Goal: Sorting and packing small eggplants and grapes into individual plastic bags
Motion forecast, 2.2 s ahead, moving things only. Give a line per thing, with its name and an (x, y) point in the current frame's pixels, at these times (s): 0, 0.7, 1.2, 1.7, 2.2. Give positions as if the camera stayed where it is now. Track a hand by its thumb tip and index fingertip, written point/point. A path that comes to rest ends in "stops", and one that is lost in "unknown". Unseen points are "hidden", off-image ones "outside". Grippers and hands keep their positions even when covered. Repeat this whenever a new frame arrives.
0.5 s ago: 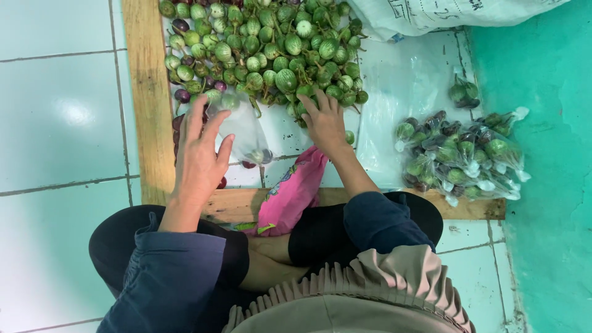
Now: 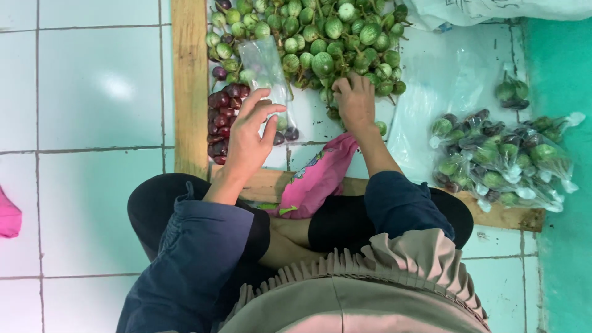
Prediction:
clear plastic bag, partly filled: (266, 88) (256, 97) stops
pink patterned cloth: (317, 179) (317, 179) (310, 183) (298, 188) (301, 183)
left hand: (272, 115)/(282, 108) (297, 134)/(295, 116) (283, 125)/(288, 134) (304, 153)/(303, 155) (307, 145)/(311, 137)
right hand: (336, 94)/(339, 87) (296, 146)/(299, 143) (333, 149)/(326, 143) (304, 164)/(300, 159) (315, 152)/(317, 138)

